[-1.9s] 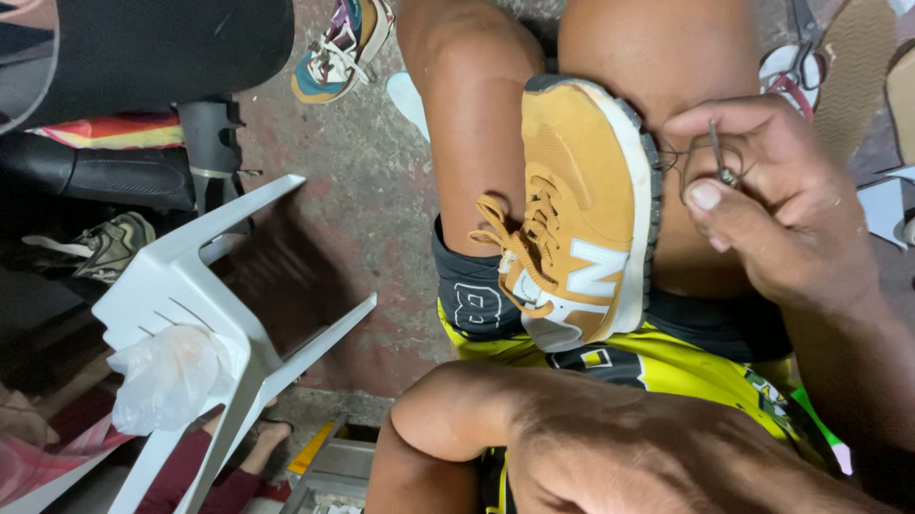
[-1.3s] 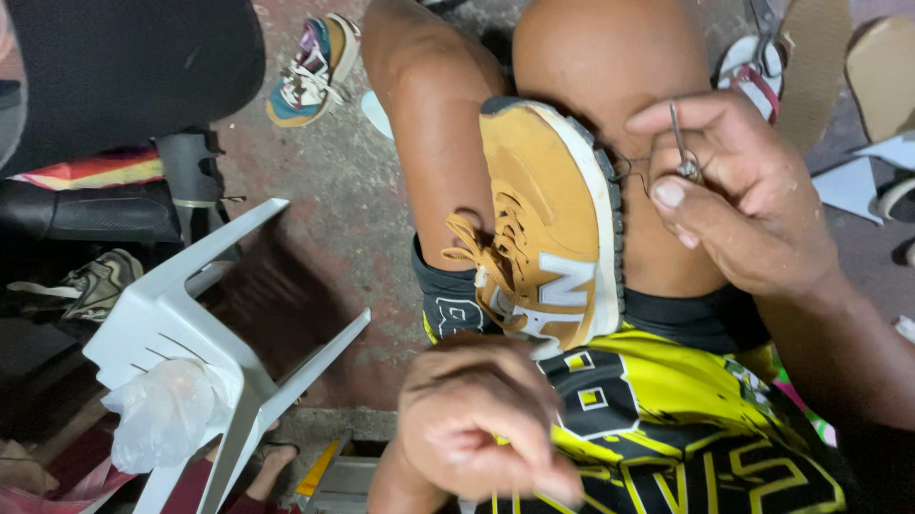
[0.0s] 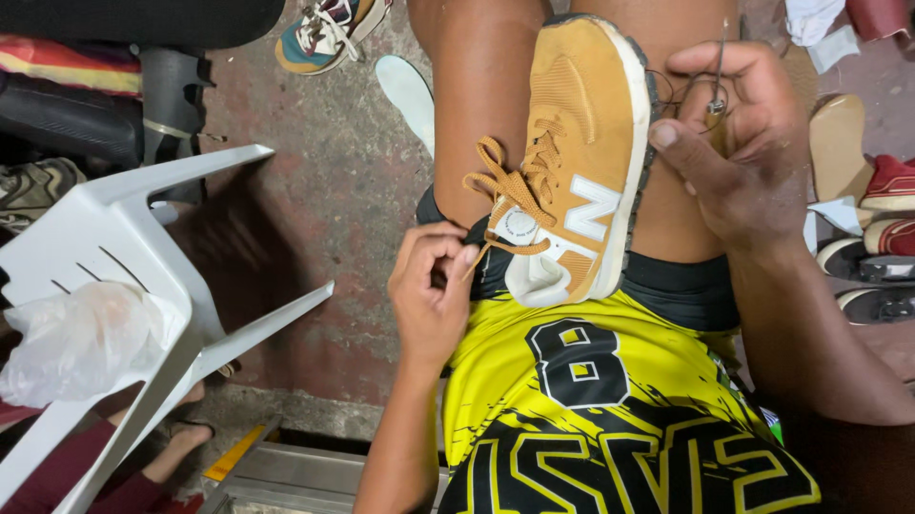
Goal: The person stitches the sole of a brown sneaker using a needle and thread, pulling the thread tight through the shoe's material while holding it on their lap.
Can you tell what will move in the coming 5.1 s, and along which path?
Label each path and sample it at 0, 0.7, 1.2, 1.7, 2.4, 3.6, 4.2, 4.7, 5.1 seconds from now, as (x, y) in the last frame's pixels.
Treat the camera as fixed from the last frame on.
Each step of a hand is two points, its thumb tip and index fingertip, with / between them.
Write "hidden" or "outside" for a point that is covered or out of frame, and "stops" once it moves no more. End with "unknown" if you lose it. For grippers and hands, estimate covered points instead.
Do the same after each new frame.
brown sneaker with white N logo: (580, 166) (553, 179) (561, 184) (565, 175) (555, 165) (636, 136) (584, 147) (505, 194) (490, 209)
stitching awl with wooden handle: (716, 106) (679, 118) (651, 127) (672, 115) (645, 124) hidden (709, 77) (655, 116) (682, 91)
black stitching thread: (668, 89) (634, 102) (643, 106) (654, 111) (624, 93) hidden hidden (630, 83) (617, 98)
left hand: (467, 248)/(458, 250) (455, 284)/(443, 321) (390, 337)/(397, 355) (518, 269)/(524, 251) (543, 242)/(538, 213) (533, 311)/(516, 314) (548, 219)/(550, 188) (507, 248)/(510, 228) (492, 255)/(485, 237)
right hand: (654, 124)/(686, 61) (597, 167)/(645, 71) (584, 163)/(617, 75) (599, 158)/(641, 71) (589, 170)/(621, 82) (751, 26)/(764, 43) (654, 86)/(687, 32) (611, 175)/(652, 23) (645, 148)/(637, 26)

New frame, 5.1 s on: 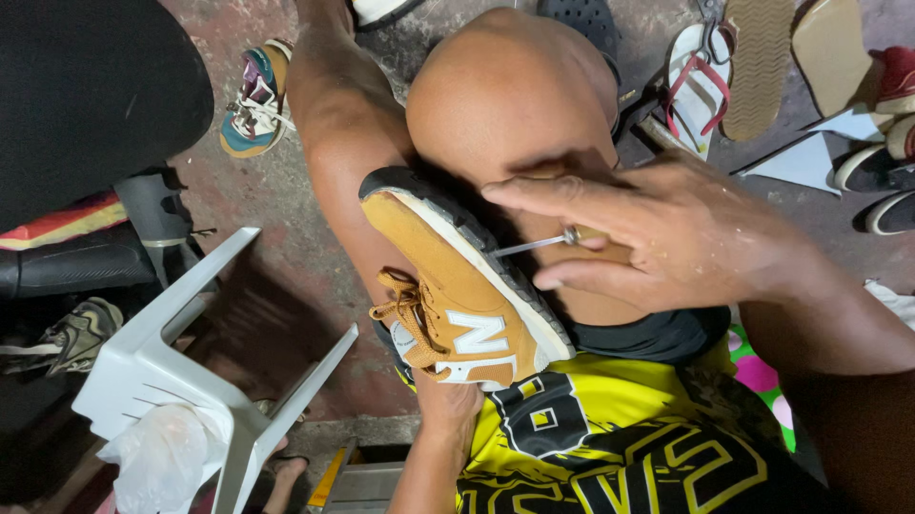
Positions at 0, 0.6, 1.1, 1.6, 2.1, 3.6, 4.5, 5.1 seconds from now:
brown sneaker with white N logo: (457, 288) (462, 287) (464, 294) (470, 309) (484, 280) (465, 337) (465, 316) (462, 292)
stitching awl with wooden handle: (570, 236) (585, 217) (650, 142) (541, 197) (554, 188) (485, 334) (485, 300) (492, 257)
black stitching thread: (517, 222) (513, 239) (560, 207) hidden hidden (624, 177) stops
left hand: (472, 333)/(464, 308) (452, 331)/(457, 303) (450, 353)/(455, 314) (478, 367)/(468, 332) (543, 395)/(527, 332) (421, 388)/(456, 292) (424, 366)/(446, 287) (451, 344)/(454, 286)
right hand: (554, 290)/(499, 191) (552, 239)/(551, 231) (627, 156)/(610, 191) (496, 221)/(524, 235) (522, 196)/(526, 212) (520, 345)/(467, 320) (542, 322)/(478, 287) (566, 291)/(503, 249)

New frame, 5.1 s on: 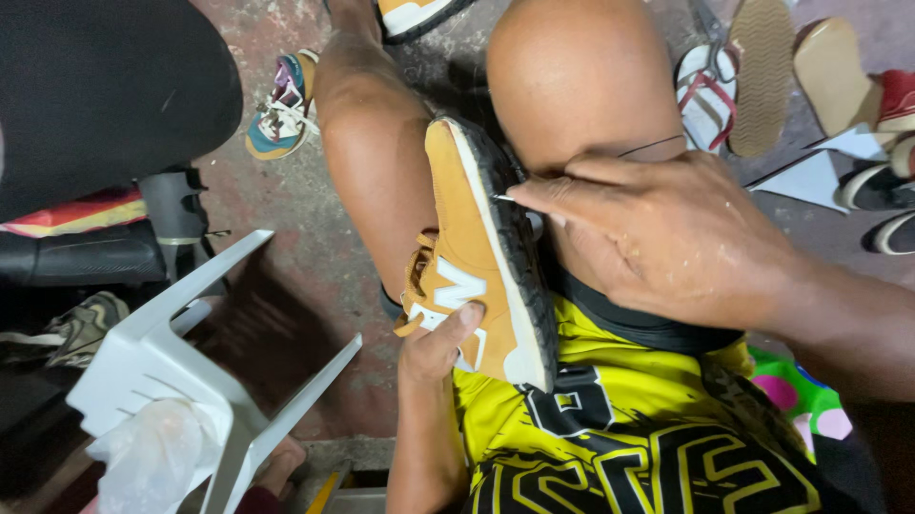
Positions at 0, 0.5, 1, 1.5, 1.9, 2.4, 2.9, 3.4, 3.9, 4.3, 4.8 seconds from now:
brown sneaker with white N logo: (479, 264) (501, 249) (486, 235) (496, 252) (556, 216) (569, 203) (536, 232) (533, 241) (525, 252) (519, 263) (522, 267)
stitching awl with wooden handle: (518, 201) (541, 186) (521, 186) (551, 184) (648, 160) (679, 152) (676, 203) (679, 205) (619, 222) (602, 227) (592, 218)
black stitching thread: (646, 146) hidden hidden hidden hidden (474, 294) hidden hidden hidden hidden hidden
left hand: (467, 312)/(472, 262) (520, 302)/(525, 275) (513, 289)/(514, 252) (523, 315)/(524, 290) (389, 342)/(408, 338) (442, 323)/(438, 320) (495, 310)/(512, 304) (547, 308)/(550, 274) (551, 285)/(557, 250) (524, 274)/(541, 247) (499, 267)/(525, 243)
right hand: (586, 235)/(528, 193) (572, 191)/(539, 176) (577, 201)/(524, 170) (545, 187)/(546, 182) (645, 168)/(645, 164) (661, 156)/(665, 157) (636, 207)/(628, 199) (631, 222)/(617, 209) (623, 227)/(605, 210) (648, 233)/(599, 216) (650, 226)/(589, 205)

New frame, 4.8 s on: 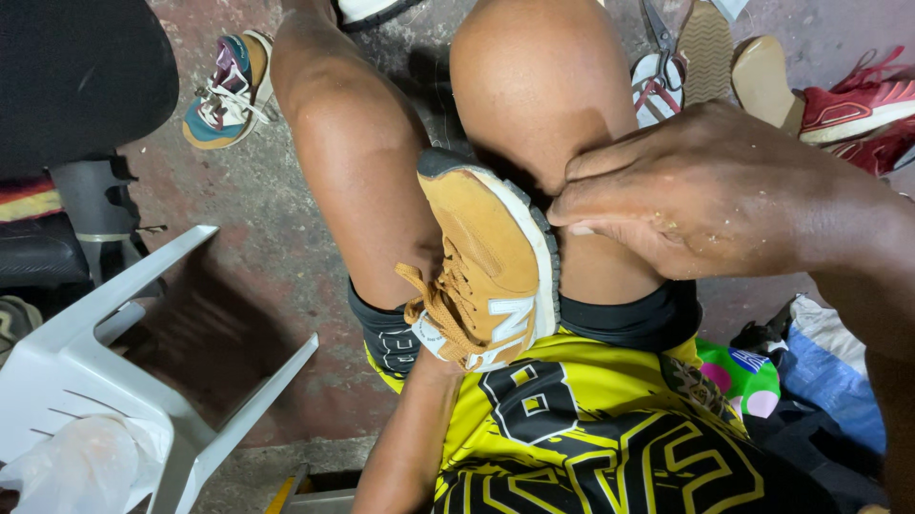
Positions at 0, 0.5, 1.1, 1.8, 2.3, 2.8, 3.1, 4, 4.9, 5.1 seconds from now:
brown sneaker with white N logo: (489, 268) (481, 258) (481, 268) (539, 234) stops
stitching awl with wooden handle: (568, 227) (540, 197) (592, 176) (655, 180) (575, 183) (627, 209) (657, 224) (559, 220) (594, 229) (601, 231)
black stitching thread: hidden hidden (563, 191) (571, 189) (515, 203) (512, 251) (574, 248) (483, 248) (586, 170) (583, 168)
left hand: (466, 270)/(492, 243) (472, 290)/(488, 262) (471, 316)/(475, 287) (533, 264)/(508, 230) (481, 250)/(468, 221) (408, 306)/(403, 275) (485, 258)/(491, 196) (454, 269)/(422, 210) (588, 265)/(526, 132) (586, 264)/(531, 120)
right hand: (626, 236)/(565, 214) (579, 208)/(554, 181) (557, 214)/(633, 165) (592, 208)/(680, 182) (565, 198)/(583, 173) (640, 201)/(630, 150) (610, 255)/(607, 248) (533, 238)/(524, 210) (679, 93)/(686, 83) (749, 69)/(730, 51)

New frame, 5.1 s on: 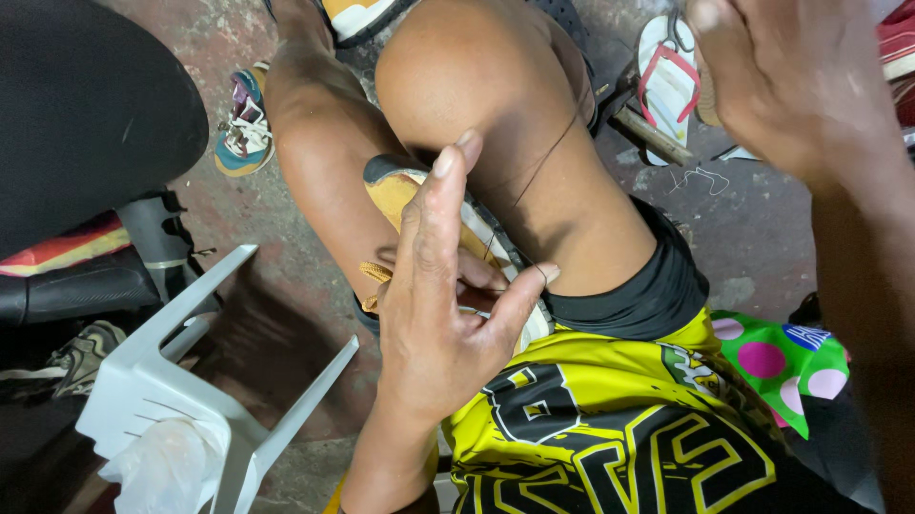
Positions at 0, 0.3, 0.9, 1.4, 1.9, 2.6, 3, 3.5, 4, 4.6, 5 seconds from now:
brown sneaker with white N logo: (483, 250) (483, 250) (447, 267) (457, 260) (446, 260) (452, 256) (446, 249) (451, 240) (450, 246) (447, 260) (446, 261)
stitching awl with wooden handle: (568, 232) (581, 233) (568, 154) (555, 138) (547, 128) (535, 145) (537, 137) (531, 133) (517, 173) (516, 183) (580, 104)
black stitching thread: (536, 174) (538, 173) (540, 167) (531, 150) (522, 156) (520, 147) (519, 142) (512, 138) (495, 162) (476, 190) (502, 162)
left hand: (546, 270)/(442, 151) (546, 263)/(456, 140) (449, 380)/(454, 372) (467, 304)/(472, 303) (383, 390)/(414, 385) (417, 384)/(434, 393) (402, 395)/(407, 400) (475, 361)/(457, 326) (464, 297)/(467, 274) (447, 301)/(434, 280) (459, 323)/(453, 304)
right hand: (706, 41)/(689, 24) (595, 210)/(579, 174) (524, 229)/(525, 121) (498, 198)/(502, 111) (494, 198)/(495, 104) (493, 221)/(485, 134) (497, 215)/(485, 123) (494, 213)/(485, 124) (492, 244)/(470, 122) (491, 230)/(468, 155) (540, 138)/(554, 151)

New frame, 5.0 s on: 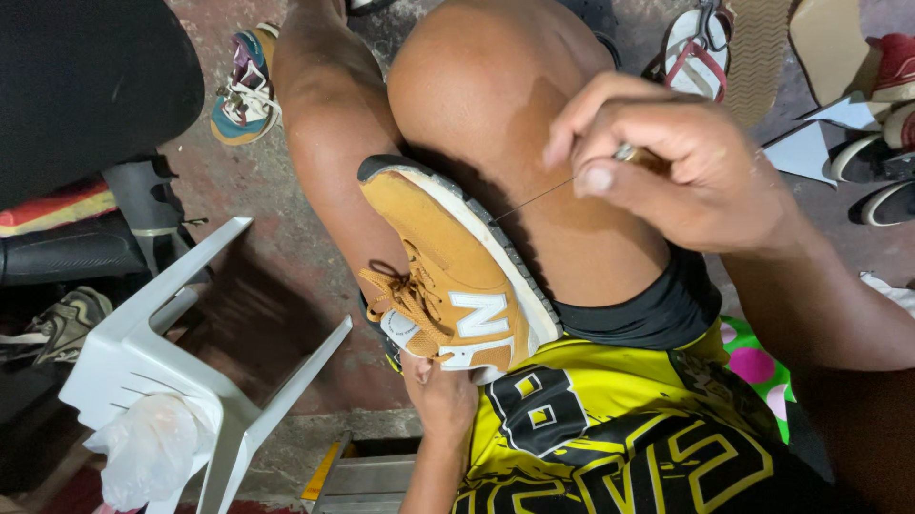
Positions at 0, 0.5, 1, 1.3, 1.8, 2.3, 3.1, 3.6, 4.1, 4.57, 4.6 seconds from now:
brown sneaker with white N logo: (455, 271) (460, 273) (484, 274) (479, 253) (452, 360) (463, 359) (469, 290) (479, 285) stops
stitching awl with wooden handle: (626, 151) (507, 251) (544, 215) (568, 172) (639, 189) (497, 344) (571, 237) (522, 234) (532, 227) (514, 230) (515, 231)
black stitching thread: (536, 197) hidden hidden hidden (577, 184) (536, 190) stops
left hand: (462, 334)/(458, 315) (487, 329)/(481, 310) (543, 401)/(526, 327) (545, 343)/(538, 296) (412, 408)/(434, 285) (410, 407)/(436, 288) (489, 364)/(495, 339) (504, 365)/(508, 341) (503, 360)/(508, 344) (502, 360)/(503, 353) (501, 360)/(503, 352)
right hand: (582, 182)/(592, 193) (453, 254)/(489, 244) (486, 221)/(518, 227) (540, 175)/(538, 198) (642, 215)/(621, 169) (523, 350)/(475, 328) (576, 240)/(540, 223) (569, 240)/(528, 216) (568, 237)/(530, 218) (535, 239)/(524, 223) (535, 238)/(526, 222)

